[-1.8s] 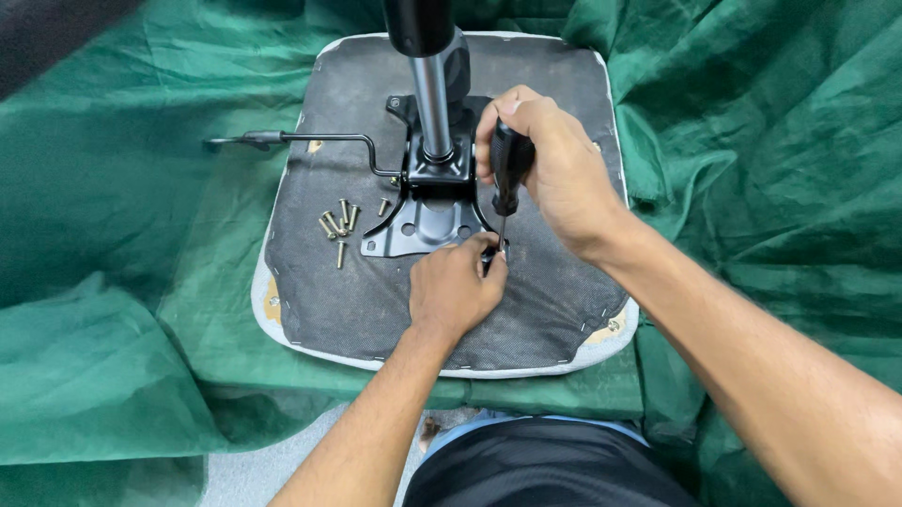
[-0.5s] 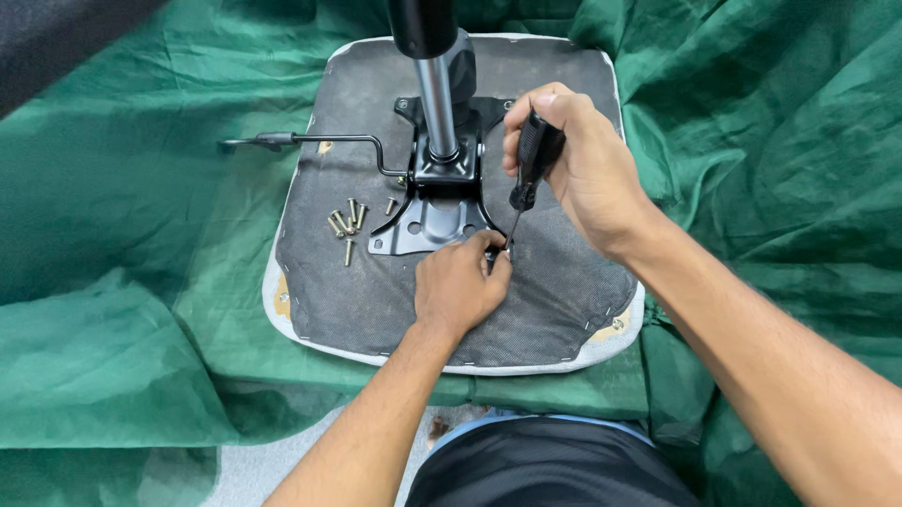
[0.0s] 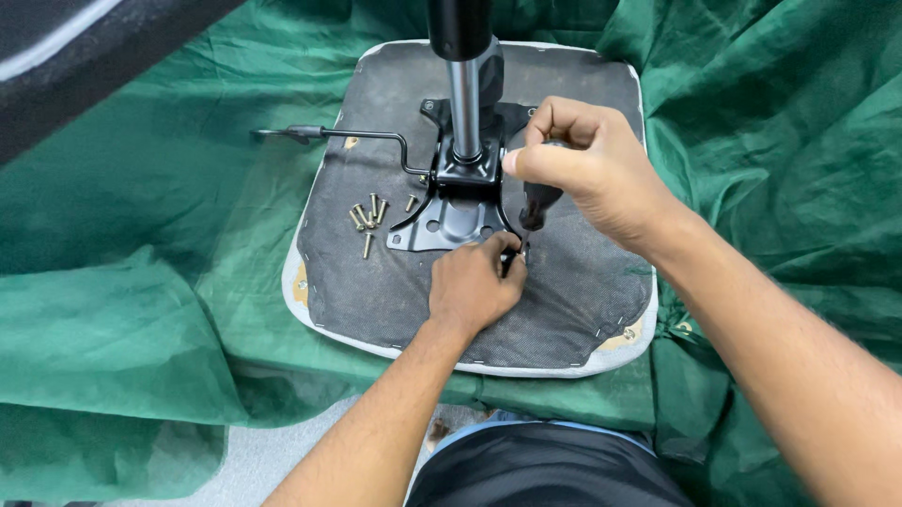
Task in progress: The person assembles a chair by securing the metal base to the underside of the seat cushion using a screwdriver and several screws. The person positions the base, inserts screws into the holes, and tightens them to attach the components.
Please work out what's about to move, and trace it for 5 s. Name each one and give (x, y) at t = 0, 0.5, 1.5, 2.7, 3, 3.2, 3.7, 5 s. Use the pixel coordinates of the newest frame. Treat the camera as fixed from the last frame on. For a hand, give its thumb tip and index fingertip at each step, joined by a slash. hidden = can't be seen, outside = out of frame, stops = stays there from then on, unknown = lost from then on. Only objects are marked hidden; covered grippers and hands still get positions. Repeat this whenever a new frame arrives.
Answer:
black-handled screwdriver: (536, 201) (534, 198) (528, 203) (512, 186) (536, 191) (535, 193) (535, 176) (541, 174)
right hand: (521, 162)/(537, 168) (512, 121)/(514, 176) (514, 154)/(505, 169) (487, 124)/(489, 147) (518, 120)/(501, 150) (521, 141)/(492, 159) (546, 87)/(511, 131) (569, 85)/(524, 115)

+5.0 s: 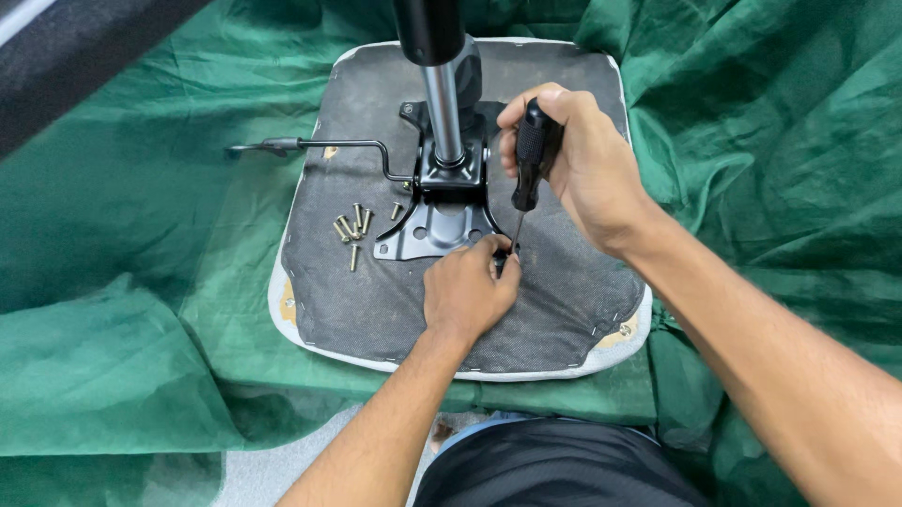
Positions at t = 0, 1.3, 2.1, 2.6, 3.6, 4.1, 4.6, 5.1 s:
black-handled screwdriver: (528, 177) (527, 185) (523, 190) (529, 181) (514, 195) (518, 184) (515, 185) (517, 173)
right hand: (552, 86)/(507, 118) (543, 107)/(509, 142) (505, 126)/(492, 159) (537, 93)/(507, 135) (465, 131)/(482, 194) (515, 123)/(510, 149) (497, 129)/(490, 162) (531, 86)/(500, 122)

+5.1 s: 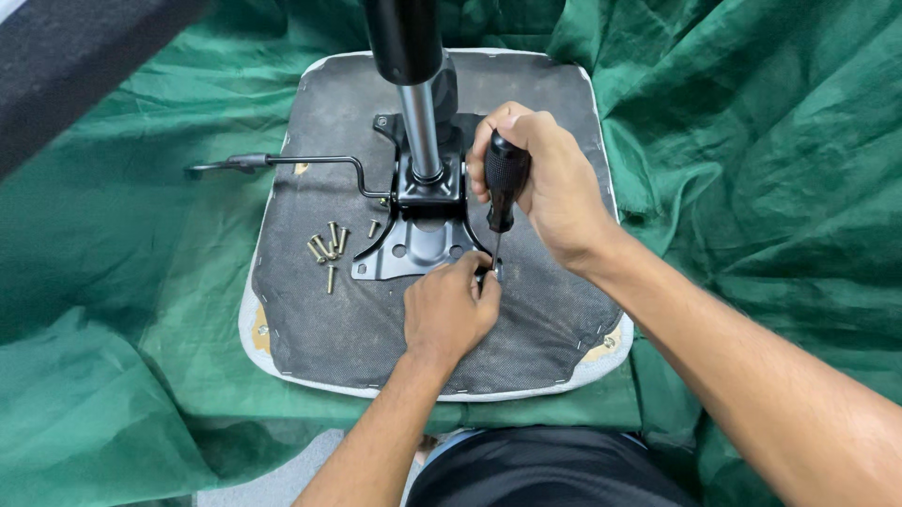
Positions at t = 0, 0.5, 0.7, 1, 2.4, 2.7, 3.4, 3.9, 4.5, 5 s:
black-handled screwdriver: (502, 201) (495, 215) (503, 216) (498, 216) (503, 220) (509, 208) (499, 220) (497, 207) (518, 215) (495, 212)
right hand: (515, 114)/(483, 149) (463, 165)/(483, 169) (483, 151)/(472, 175) (475, 121)/(473, 183) (495, 114)/(488, 182) (514, 136)/(488, 159) (463, 154)/(465, 199) (488, 122)/(464, 165) (509, 155)/(475, 172) (491, 132)/(464, 169)

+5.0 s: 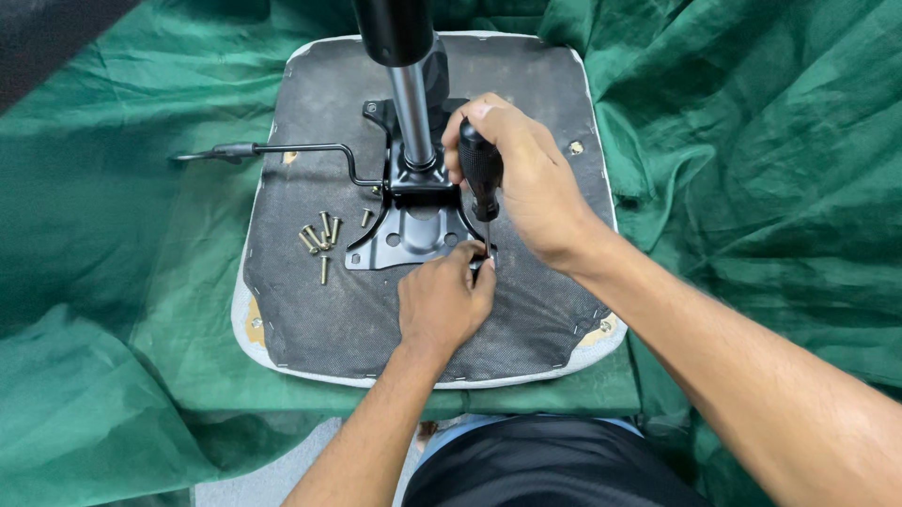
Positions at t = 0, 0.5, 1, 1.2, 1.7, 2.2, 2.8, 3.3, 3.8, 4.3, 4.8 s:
black-handled screwdriver: (485, 193) (504, 195) (508, 202) (507, 197) (494, 197) (505, 199) (497, 198) (496, 194) (500, 214) (492, 194) (472, 210)
right hand: (480, 108)/(452, 149) (488, 123)/(519, 138) (495, 119)/(475, 161) (511, 86)/(491, 161) (488, 122)/(471, 149) (481, 137)/(509, 147) (477, 103)/(465, 165) (494, 114)/(482, 141) (491, 155)/(483, 180) (491, 100)/(471, 153) (439, 156)/(443, 176)

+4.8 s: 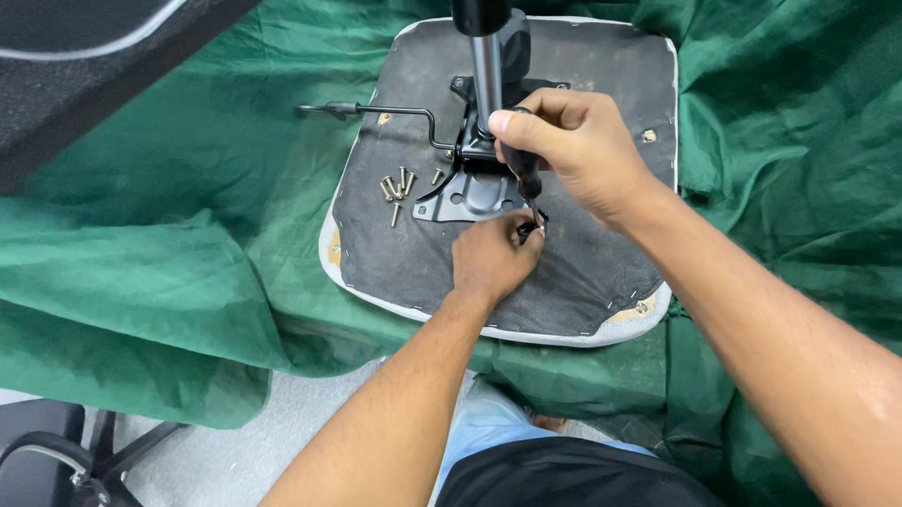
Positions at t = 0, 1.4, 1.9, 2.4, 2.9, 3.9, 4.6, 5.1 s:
black-handled screwdriver: (527, 175) (549, 155) (561, 167) (605, 144) (670, 165) (551, 184) (557, 185) (562, 187)
left hand: (540, 236)/(537, 220) (533, 240)/(523, 230) (529, 236)/(527, 229) (533, 235)/(528, 230) (533, 232)/(533, 229) (407, 227)/(410, 207) (404, 222)/(399, 206) (396, 212)/(371, 177)
right hand: (503, 123)/(506, 142) (573, 81)/(539, 115) (563, 109)/(554, 132) (594, 134)/(610, 119) (678, 151)/(668, 140) (508, 221)/(510, 189) (521, 214)/(529, 206) (527, 223)/(536, 210)

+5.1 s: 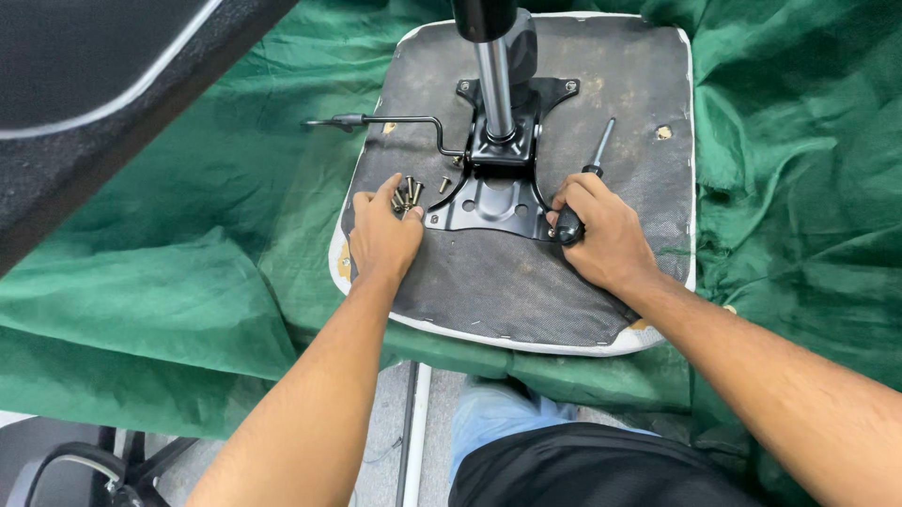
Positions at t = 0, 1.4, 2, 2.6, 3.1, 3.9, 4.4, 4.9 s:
black-handled screwdriver: (588, 180) (538, 164) (461, 116) (431, 133) (411, 137) (382, 153) (403, 142) (408, 152)
brass-coloured screw: (403, 196) (442, 213) (442, 209) (427, 209) stops
left hand: (416, 213)/(389, 179) (441, 218)/(438, 200) (441, 212)/(440, 197) (446, 208)/(441, 197) (448, 207)/(441, 202) (443, 209)/(437, 214) (449, 209)/(435, 206) (444, 209)/(435, 204)
right hand: (551, 219)/(560, 205) (516, 161)/(540, 146) (432, 96)/(463, 88) (399, 123)/(436, 114) (389, 77)/(390, 111) (336, 128)/(351, 136) (379, 75)/(364, 114) (365, 102)/(373, 117)

